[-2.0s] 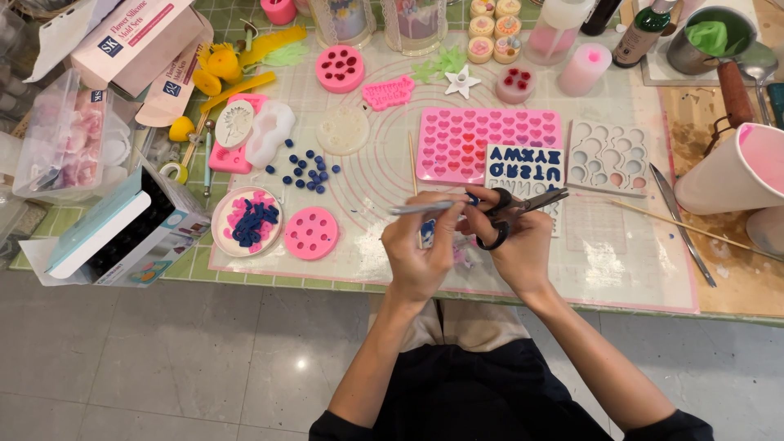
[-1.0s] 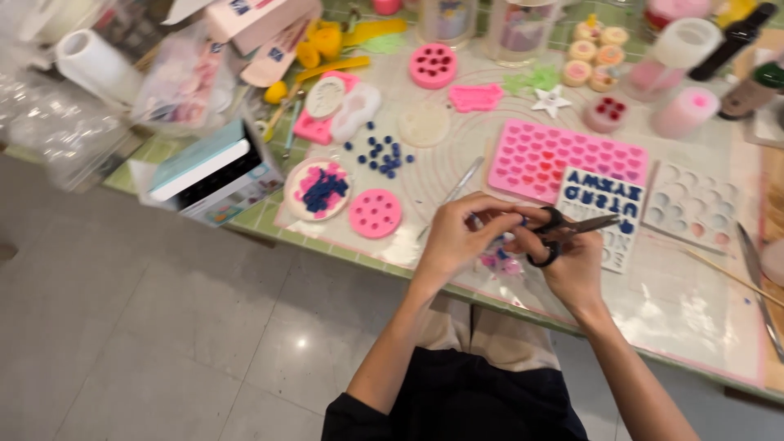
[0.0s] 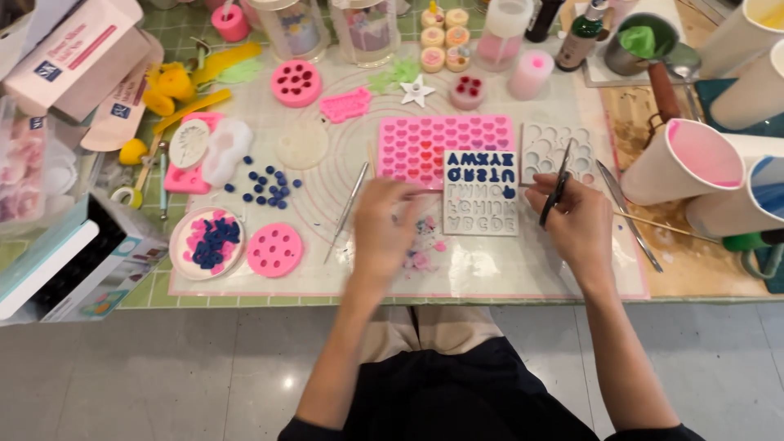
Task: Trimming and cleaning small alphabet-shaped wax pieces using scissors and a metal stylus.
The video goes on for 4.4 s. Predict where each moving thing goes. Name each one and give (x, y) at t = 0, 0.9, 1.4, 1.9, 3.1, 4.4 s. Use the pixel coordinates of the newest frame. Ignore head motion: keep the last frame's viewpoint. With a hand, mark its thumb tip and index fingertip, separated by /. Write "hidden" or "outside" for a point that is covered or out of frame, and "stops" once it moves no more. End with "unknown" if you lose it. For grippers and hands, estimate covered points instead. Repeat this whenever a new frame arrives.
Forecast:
black-handled scissors: (559, 186) (569, 177) (476, 229) (451, 232) (441, 234) (493, 193)
blue wax letter P: (508, 192) (500, 184) (459, 186) (440, 188) (413, 207) (427, 204)
left hand: (414, 201)/(411, 192) (497, 185)/(497, 172) (450, 195)/(452, 177) (430, 196)/(429, 185) (404, 215)/(398, 184) (416, 212)/(419, 204)
right hand: (526, 196)/(531, 181) (524, 197)/(530, 166) (475, 237)/(455, 252) (449, 245)/(444, 271) (425, 262)/(472, 252) (447, 212)/(440, 223)

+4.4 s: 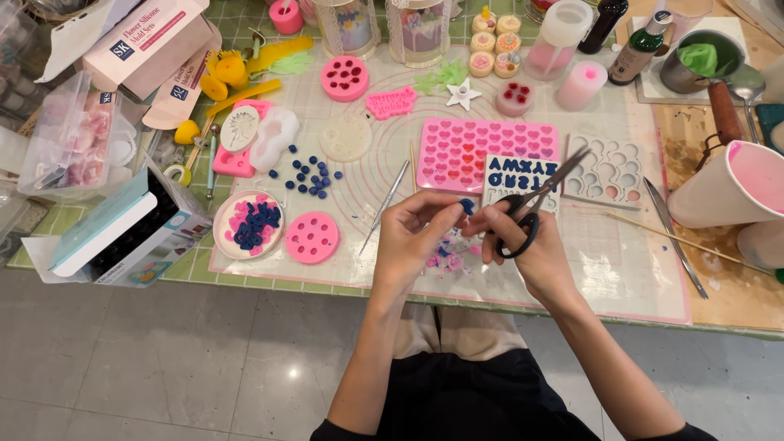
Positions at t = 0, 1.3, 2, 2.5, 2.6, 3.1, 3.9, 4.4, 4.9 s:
black-handled scissors: (537, 200) (522, 255) (520, 252) (515, 248) (515, 248) (506, 238) (512, 215) (520, 209) (526, 214)
metal stylus: (387, 202) (387, 202) (387, 202) (387, 202) (387, 202) (387, 202) (387, 202) (387, 197) (375, 169)
blue wax letter P: (467, 206) (461, 222) (462, 220) (463, 212) (462, 211) (443, 188) (445, 211) (461, 204) (464, 209)
left hand: (457, 212)/(460, 204) (460, 212)/(467, 211) (462, 211)/(468, 210) (459, 204)/(466, 204) (458, 203)/(465, 203) (439, 189)/(439, 171) (439, 213)/(422, 193) (379, 214)/(371, 207) (373, 204)/(370, 195)
right hand: (487, 215)/(478, 226) (519, 286)/(556, 283) (514, 279)/(553, 288) (509, 274)/(546, 287) (507, 273)/(545, 287) (484, 256)/(496, 274) (458, 218)/(452, 207) (466, 212)/(458, 203) (469, 220)/(462, 201)

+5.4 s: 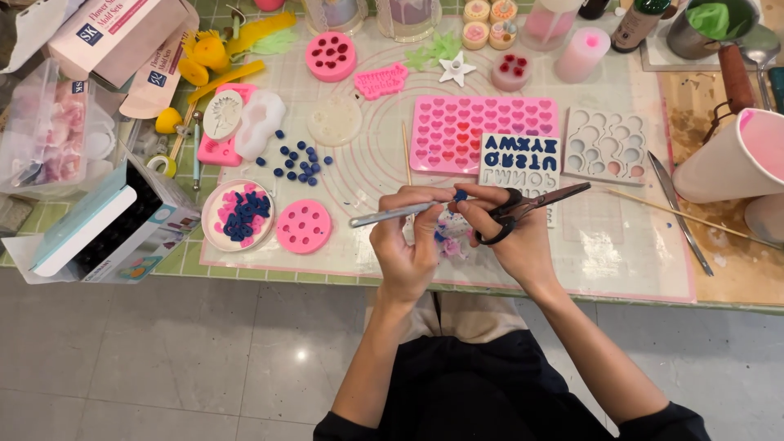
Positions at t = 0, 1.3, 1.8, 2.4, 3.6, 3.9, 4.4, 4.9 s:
metal stylus: (397, 213) (430, 224) (432, 217) (444, 217) (455, 225) (462, 217) (452, 223) (390, 210)
left hand: (437, 202)/(427, 197) (454, 204)/(442, 199) (457, 200)/(449, 195) (452, 206)/(454, 195) (456, 209)/(461, 196) (455, 212)/(462, 196) (456, 208)/(459, 195) (431, 198)/(431, 192)

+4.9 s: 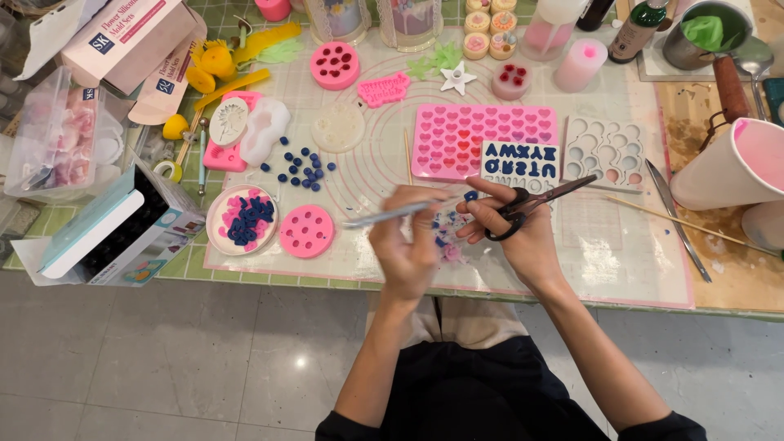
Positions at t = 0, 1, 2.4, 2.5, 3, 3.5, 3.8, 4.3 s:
black-handled scissors: (532, 203) (522, 195) (518, 192) (516, 191) (514, 194) (511, 202) (506, 209) (496, 218)
metal stylus: (394, 213) (387, 184) (378, 188) stops
blue wax letter P: (470, 196) (455, 205) (447, 196) stops
left hand: (434, 202)/(434, 196) (398, 197)/(392, 191) (435, 195)/(439, 193) (438, 198)/(439, 196) (431, 197)/(423, 197) (439, 193)/(433, 189) (439, 196)/(439, 192) (444, 200)/(441, 193)
right hand: (475, 206)/(471, 183) (461, 211)/(463, 207) (457, 202)/(451, 198) (458, 201)/(452, 200) stops

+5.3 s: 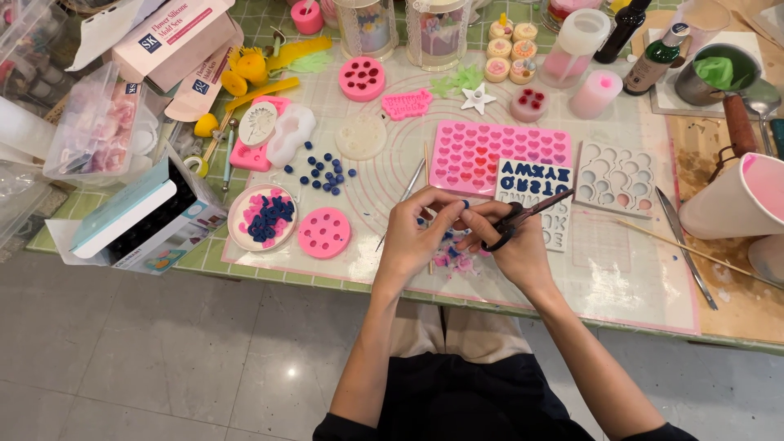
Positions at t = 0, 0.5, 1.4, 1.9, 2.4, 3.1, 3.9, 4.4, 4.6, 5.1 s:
black-handled scissors: (521, 217) (502, 223) (482, 199) (457, 223) (519, 223) (623, 186) (636, 149) (656, 143) (705, 132) (739, 119)
left hand: (457, 205)/(457, 204) (449, 206)/(450, 211) (264, 218)/(258, 216) (418, 211)/(410, 204) (439, 199)/(433, 200) (577, 201)/(578, 186) (694, 64)/(685, 61) outside/(769, 1) (763, 14)/(753, 16) outside
right hand: (470, 215)/(464, 218) (464, 213)/(456, 199) (476, 223)/(487, 222) (466, 252)/(484, 217) (522, 241)/(528, 228) (582, 208)/(602, 193) (617, 167)/(624, 175) (665, 145)/(630, 163) (709, 137)/(675, 145) (747, 123)/(717, 127)

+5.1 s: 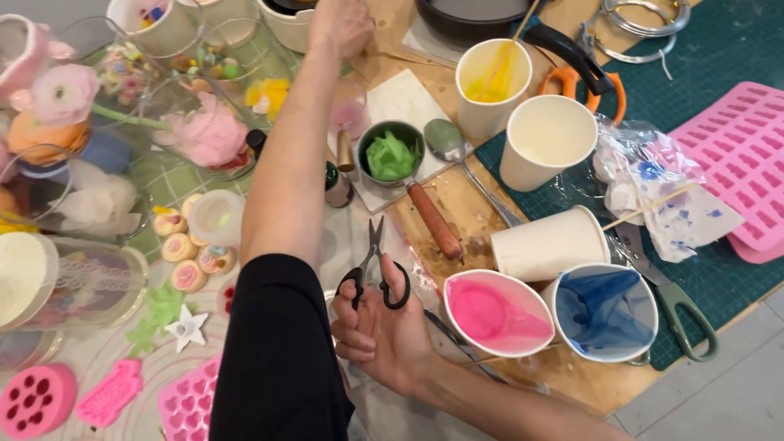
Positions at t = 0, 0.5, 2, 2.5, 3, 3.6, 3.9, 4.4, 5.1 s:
black-handled scissors: (375, 263) (366, 264) (354, 278) (356, 292) (292, 367) (304, 408) (294, 398) outside outside
blue wax letter U: (314, 371) (314, 371) (314, 371) (314, 371) (314, 371) (312, 350) (282, 367) outside outside
left hand: (360, 30)/(356, 33) (354, 25)/(343, 28) (350, 75)/(342, 78) outside outside outside outside outside outside
right hand: (389, 257)/(354, 297) (380, 258)/(348, 298) (361, 273)/(341, 305) (340, 331)/(360, 325) (282, 412)/(288, 388) outside/(306, 437) (317, 428)/(310, 408) outside outside

